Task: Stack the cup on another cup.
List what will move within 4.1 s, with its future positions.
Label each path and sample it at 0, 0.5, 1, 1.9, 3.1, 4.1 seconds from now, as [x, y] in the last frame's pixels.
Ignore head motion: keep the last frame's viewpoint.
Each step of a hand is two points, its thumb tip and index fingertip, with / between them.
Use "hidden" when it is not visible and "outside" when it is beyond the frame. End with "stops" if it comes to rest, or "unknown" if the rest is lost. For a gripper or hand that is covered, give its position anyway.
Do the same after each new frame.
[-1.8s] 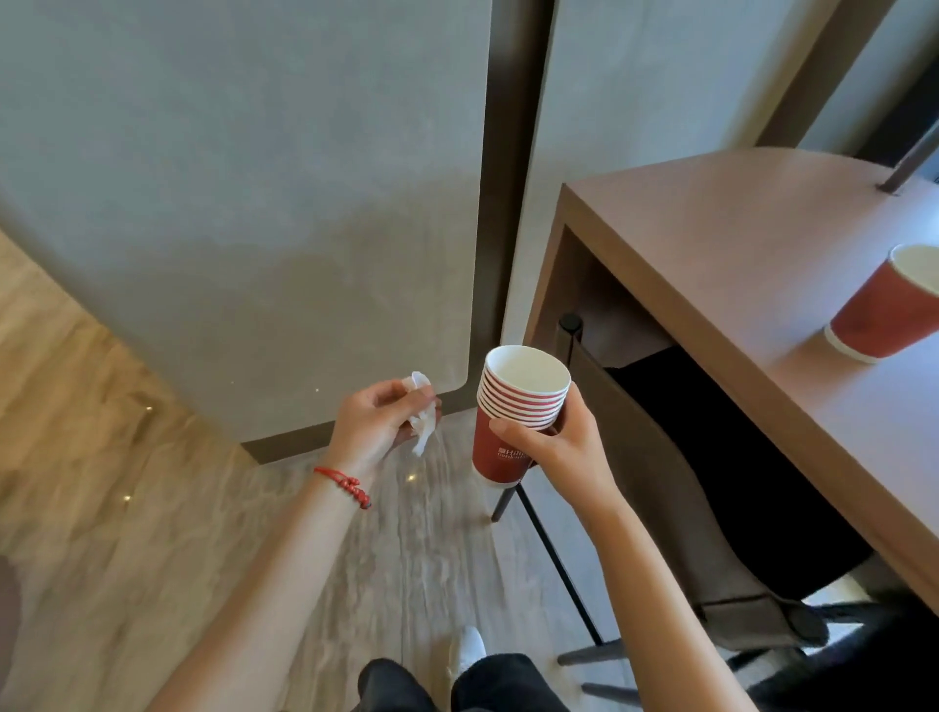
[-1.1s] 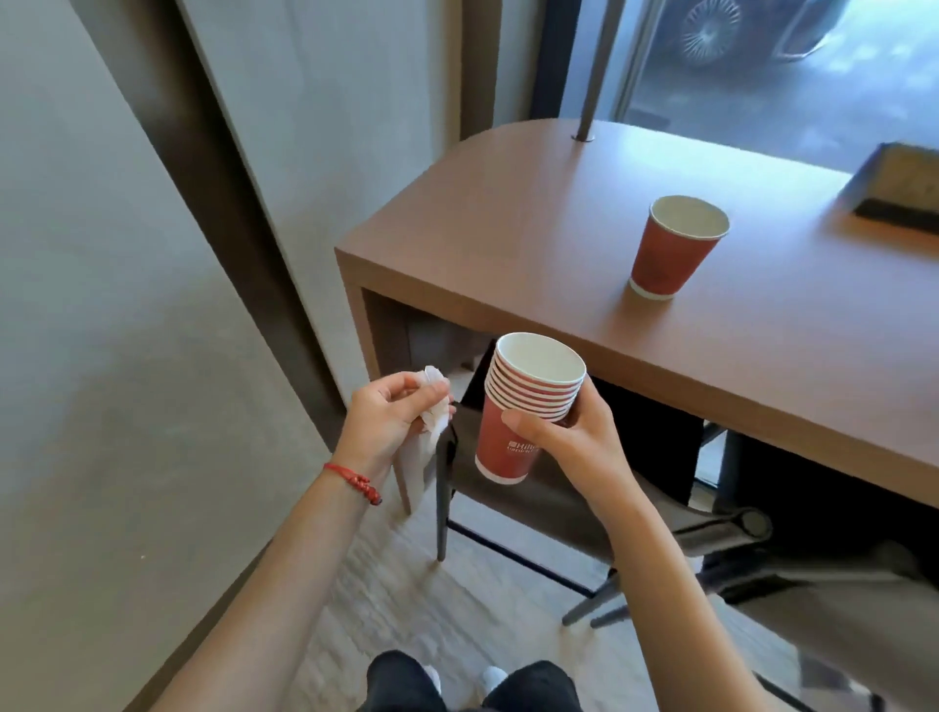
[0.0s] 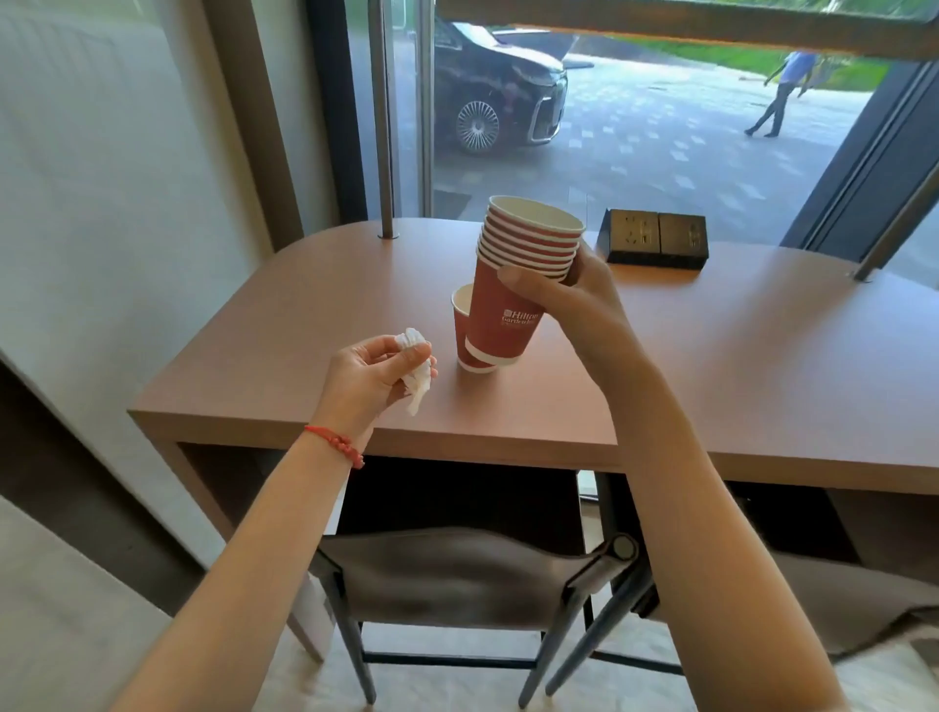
stack of red paper cups: [519, 279] [498, 247] [487, 286] [522, 336] hidden hidden
crumpled white tissue: [417, 368] [413, 362] [412, 372] [414, 386] outside outside
red paper cup: [469, 332] [469, 332] [469, 332] [498, 387] hidden hidden
left hand: [428, 348]/[427, 349] [426, 342]/[423, 345] [423, 351]/[419, 354] [430, 366]/[428, 367] outside outside
right hand: [501, 281]/[521, 241] [476, 252]/[503, 217] [464, 307]/[492, 271] [488, 356]/[525, 330] unknown

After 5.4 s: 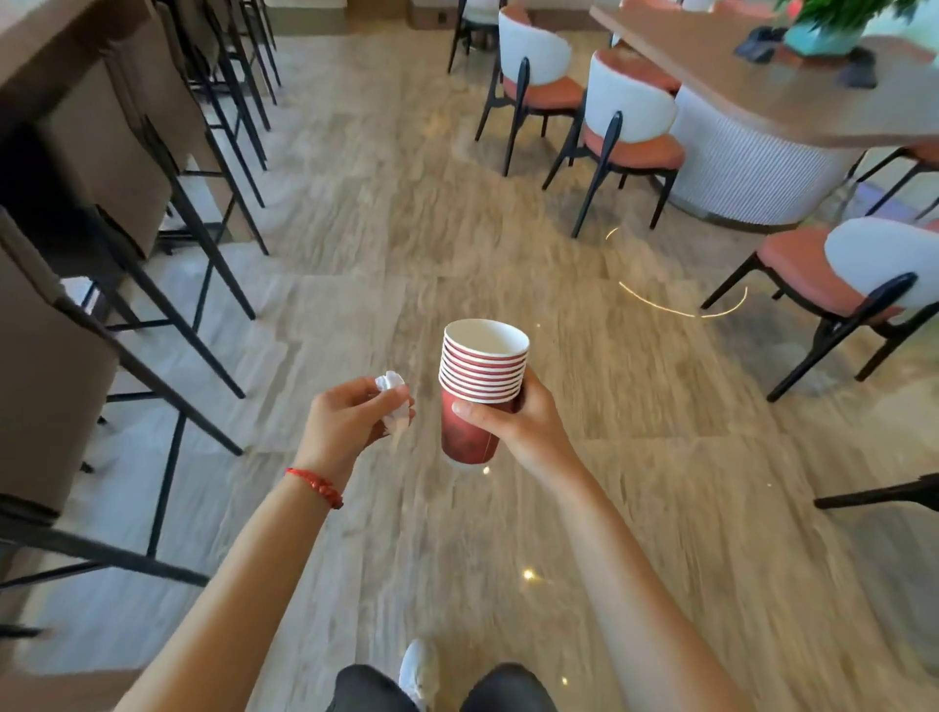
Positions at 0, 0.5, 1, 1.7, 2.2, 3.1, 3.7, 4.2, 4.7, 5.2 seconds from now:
stack of red paper cups: [480, 383] [445, 209] [409, 101] [393, 28] [401, 2] outside outside outside outside outside
crumpled white tissue: [395, 402] [386, 216] [365, 111] [359, 34] [374, 8] outside outside outside outside outside
red paper cup: [469, 435] [439, 241] [406, 126] [390, 46] [399, 15] outside outside outside outside outside
left hand: [403, 385]/[406, 393] [391, 206]/[393, 209] [369, 101]/[369, 105] [363, 30]/[363, 30] [376, 2]/[377, 7] outside outside outside outside outside
right hand: [455, 409]/[474, 369] [429, 219]/[441, 205] [398, 109]/[405, 100] [384, 32]/[392, 29] [393, 3]/[400, 3] outside outside outside outside outside

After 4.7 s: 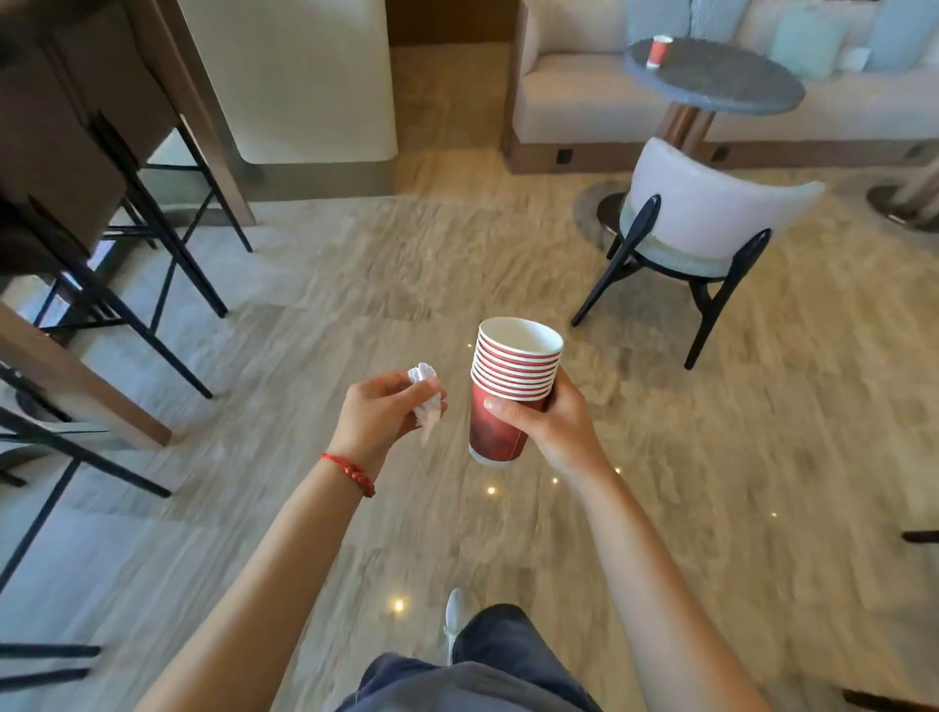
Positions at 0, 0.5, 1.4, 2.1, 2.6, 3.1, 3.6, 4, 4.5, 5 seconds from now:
stack of red paper cups: [512, 383] [502, 211] [489, 67] [402, 42] [305, 65] [252, 60] [202, 79] [121, 129] [35, 180] outside
crumpled white tissue: [427, 396] [442, 217] [446, 78] [370, 49] [285, 83] [244, 83] [201, 100] [132, 153] [56, 225] outside
red paper cup: [496, 435] [492, 244] [484, 89] [406, 61] [319, 82] [271, 75] [226, 94] [154, 143] [75, 191] outside
left hand: [435, 381]/[437, 387] [447, 206]/[449, 210] [451, 72]/[451, 75] [370, 41]/[371, 44] [282, 75]/[284, 79] [239, 77]/[240, 78] [189, 89]/[188, 95] [117, 146]/[118, 146] [37, 220]/[38, 221] outside
right hand: [484, 407]/[503, 367] [485, 220]/[496, 207] [478, 73]/[484, 69] [399, 48]/[398, 46] [307, 74]/[294, 61] [259, 71]/[245, 57] [212, 89]/[191, 76] [138, 136]/[102, 129] [57, 180]/[11, 188] outside

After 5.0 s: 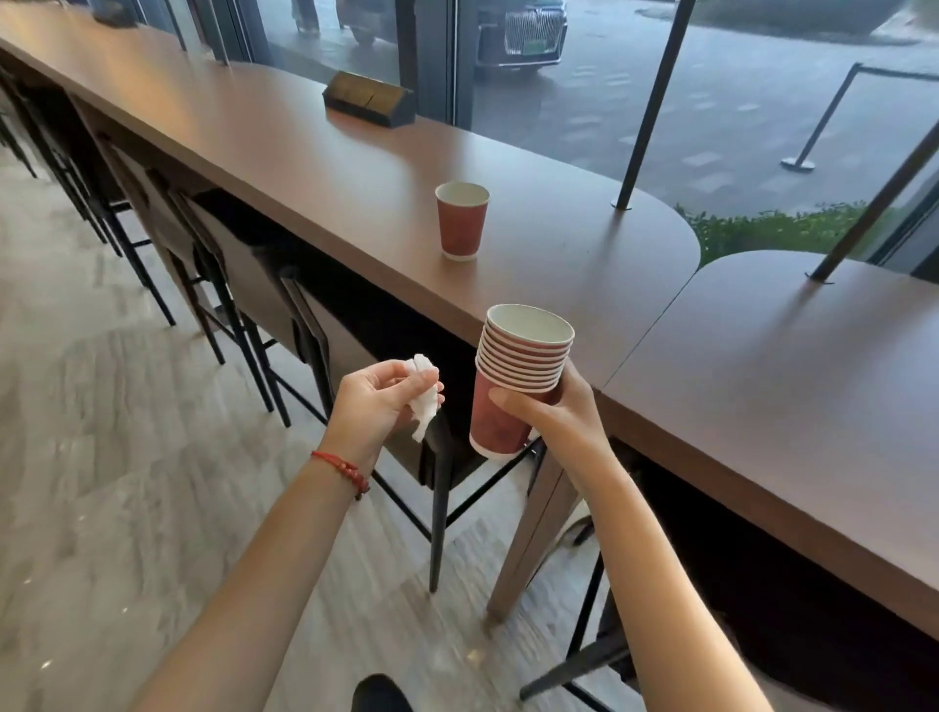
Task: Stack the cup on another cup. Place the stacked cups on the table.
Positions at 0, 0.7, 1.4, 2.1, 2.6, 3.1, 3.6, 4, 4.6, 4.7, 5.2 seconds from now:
stack of red paper cups: [518, 371] [482, 160] [476, 140] [471, 185] [500, 204] [556, 297] [669, 573] outside hidden hidden hidden
crumpled white tissue: [424, 393] [397, 229] [406, 230] [404, 237] [418, 237] [452, 319] [516, 495] [595, 691] outside hidden hidden
red paper cup: [500, 424] [461, 209] [465, 183] hidden hidden hidden hidden hidden hidden hidden hidden
red paper cup: [461, 220] [461, 220] [461, 220] [461, 220] [475, 246] [514, 348] [595, 615] outside hidden hidden hidden
left hand: [436, 368]/[437, 374] [408, 213]/[407, 218] [416, 211]/[419, 218] [414, 219]/[416, 229] [428, 221]/[431, 228] [466, 304]/[473, 308] [544, 486]/[542, 491] [634, 707]/[628, 711] unknown
right hand: [487, 397]/[511, 352] [454, 184]/[481, 156] [450, 156]/[485, 139] [442, 211]/[475, 188] [472, 214]/[502, 201] [520, 313]/[555, 290] [613, 569]/[681, 550] outside unknown

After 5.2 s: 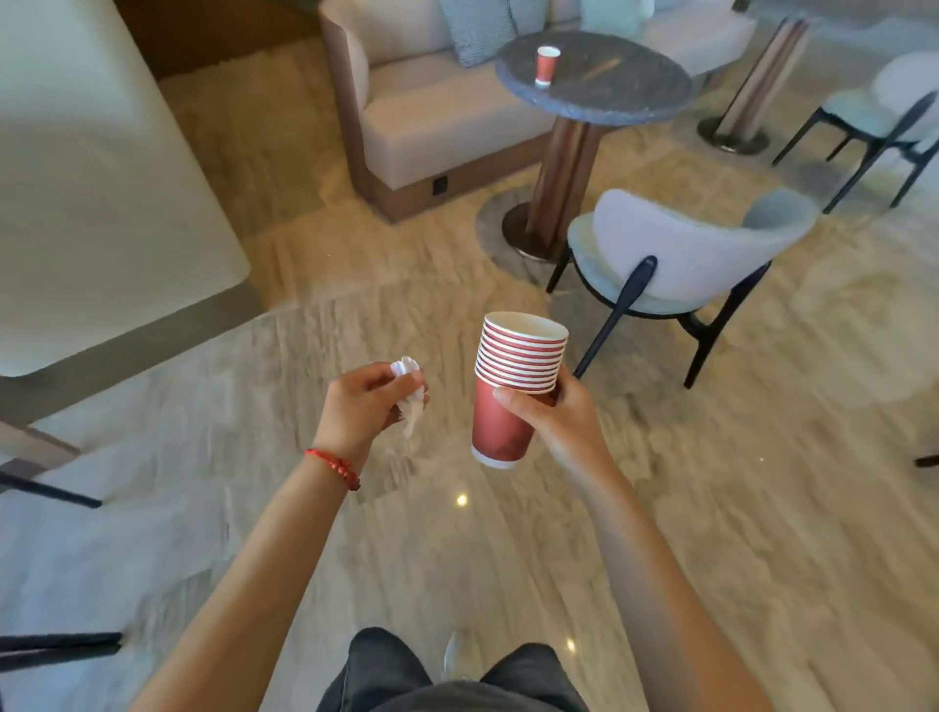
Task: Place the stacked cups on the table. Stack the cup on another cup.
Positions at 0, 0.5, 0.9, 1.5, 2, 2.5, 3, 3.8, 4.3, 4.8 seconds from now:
stack of red paper cups: [516, 376] [510, 232] [499, 132] [540, 57] [536, 20] [555, 8] [562, 14] [552, 41] [553, 46] [575, 45]
crumpled white tissue: [409, 392] [438, 250] [439, 133] [490, 60] [494, 22] [512, 17] [521, 32] [516, 40] [514, 40] [540, 39]
red paper cup: [500, 432] [496, 275] [487, 170] [528, 89] [525, 46] [541, 33] [549, 34] hidden hidden hidden
left hand: [417, 374]/[418, 386] [445, 237]/[446, 246] [448, 126]/[448, 127] [498, 52]/[497, 57] [501, 16]/[500, 17] [518, 13]/[516, 13] [527, 29]/[526, 30] [522, 38]/[521, 39] [520, 39]/[520, 38] [546, 39]/[545, 37]
right hand: [493, 395]/[510, 363] [488, 239]/[509, 225] [484, 132]/[502, 132] [527, 63]/[540, 57] [525, 26]/[536, 17] [543, 13]/[557, 9] [548, 19]/[568, 13] [535, 50]/[559, 32] [537, 50]/[558, 47] [560, 48]/[573, 46]

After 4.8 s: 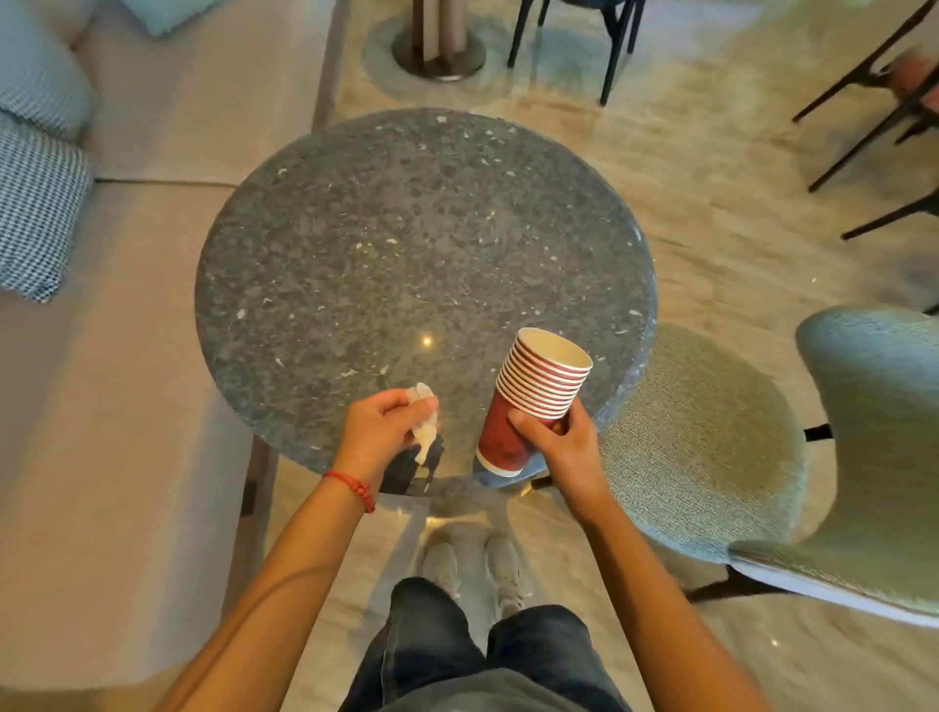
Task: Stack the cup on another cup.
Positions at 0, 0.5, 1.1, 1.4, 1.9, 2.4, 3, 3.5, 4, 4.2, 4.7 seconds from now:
stack of red paper cups: [537, 389] [735, 506] outside outside outside outside outside outside outside outside outside
crumpled white tissue: [424, 420] [629, 464] outside outside outside outside outside outside outside outside outside
red paper cup: [506, 443] [668, 536] outside outside outside outside outside outside outside outside outside
left hand: [432, 403]/[432, 407] [643, 455]/[648, 461] outside outside outside outside outside outside outside outside outside
right hand: [509, 418]/[530, 388] [692, 518]/[723, 501] outside outside outside outside outside outside outside outside outside

